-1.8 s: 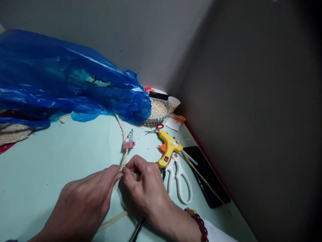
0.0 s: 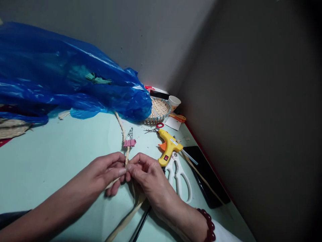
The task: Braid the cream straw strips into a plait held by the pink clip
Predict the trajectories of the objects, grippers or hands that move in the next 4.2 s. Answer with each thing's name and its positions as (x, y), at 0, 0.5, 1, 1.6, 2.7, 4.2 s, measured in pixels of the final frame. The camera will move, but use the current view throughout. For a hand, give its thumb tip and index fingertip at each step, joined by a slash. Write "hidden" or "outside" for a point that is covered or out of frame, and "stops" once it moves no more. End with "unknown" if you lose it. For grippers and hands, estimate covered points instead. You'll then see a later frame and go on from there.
left hand: (131, 166)/(126, 175) (131, 159)/(127, 165) (135, 161)/(127, 174) (133, 167)/(125, 174) (128, 165)/(125, 172) (126, 163)/(122, 166)
right hand: (120, 163)/(129, 172) (128, 164)/(129, 177) (128, 165)/(129, 151) (133, 171)/(130, 177) (124, 184)/(114, 185) (132, 162)/(129, 175)

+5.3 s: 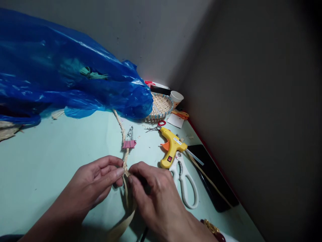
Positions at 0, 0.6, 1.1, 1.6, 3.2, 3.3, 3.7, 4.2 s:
left hand: (130, 168)/(123, 169) (135, 170)/(128, 173) (130, 165)/(126, 164) (132, 169)/(127, 165) (121, 174)/(119, 184) (121, 175)/(117, 187) unknown
right hand: (131, 177)/(127, 187) (127, 185)/(122, 190) (116, 196)/(117, 176) (114, 199)/(109, 192) (127, 176)/(131, 184) (129, 176)/(132, 184) (126, 174)/(126, 181) (123, 173)/(130, 182)

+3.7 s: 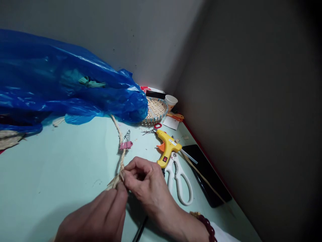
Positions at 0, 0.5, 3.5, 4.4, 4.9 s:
single cream straw strip: (202, 177) (202, 177) (155, 194) (134, 175) (145, 199)
right hand: (123, 175)/(124, 181) (120, 174)/(127, 181) (144, 190)/(149, 180) (139, 170)/(143, 181) (143, 161)/(145, 163)

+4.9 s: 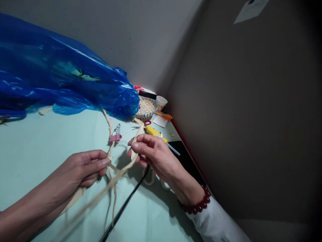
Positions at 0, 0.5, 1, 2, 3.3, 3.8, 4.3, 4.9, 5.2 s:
single cream straw strip: (128, 165) (133, 156) (126, 161) (121, 147) (119, 156) (117, 159) hidden hidden hidden
right hand: (129, 143)/(132, 148) (140, 133)/(142, 133) (131, 144)/(130, 149) (123, 135)/(124, 139) (125, 156)/(125, 160) (120, 159)/(121, 167) (117, 168)/(114, 175) (115, 165)/(117, 166) (118, 163)/(117, 166)

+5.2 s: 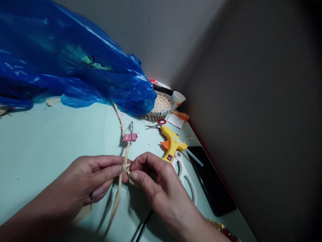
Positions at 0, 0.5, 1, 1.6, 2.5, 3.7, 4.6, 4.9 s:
braided cream straw plait: (125, 165) (124, 164) (124, 163) (122, 162) (120, 153) (120, 165) stops
left hand: (131, 169)/(127, 170) (132, 167)/(126, 165) (133, 170)/(124, 164) (131, 170)/(120, 176) (128, 170)/(126, 169) (126, 174)/(115, 157) unknown
right hand: (131, 172)/(131, 177) (126, 173)/(130, 174) (127, 169)/(131, 177) (130, 183)/(121, 172) (129, 176)/(115, 152) (117, 167)/(122, 180) (119, 171)/(120, 176) (122, 171)/(121, 176)

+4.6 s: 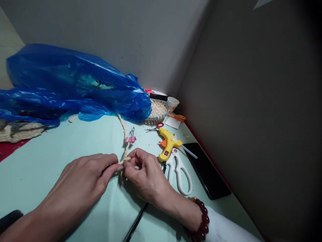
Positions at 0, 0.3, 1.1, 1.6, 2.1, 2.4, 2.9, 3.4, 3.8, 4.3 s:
braided cream straw plait: (124, 160) (124, 161) (126, 161) (129, 161) (133, 162) (133, 161) (132, 162) (130, 162) (129, 163) (125, 163)
right hand: (125, 165)/(126, 169) (127, 164)/(126, 168) (122, 166)/(131, 165) (123, 162)/(134, 167) (133, 166)/(136, 167) (134, 165)/(134, 170) (140, 172)/(136, 170) (134, 171)/(131, 184) (126, 192)/(124, 200) (129, 165)/(127, 166)

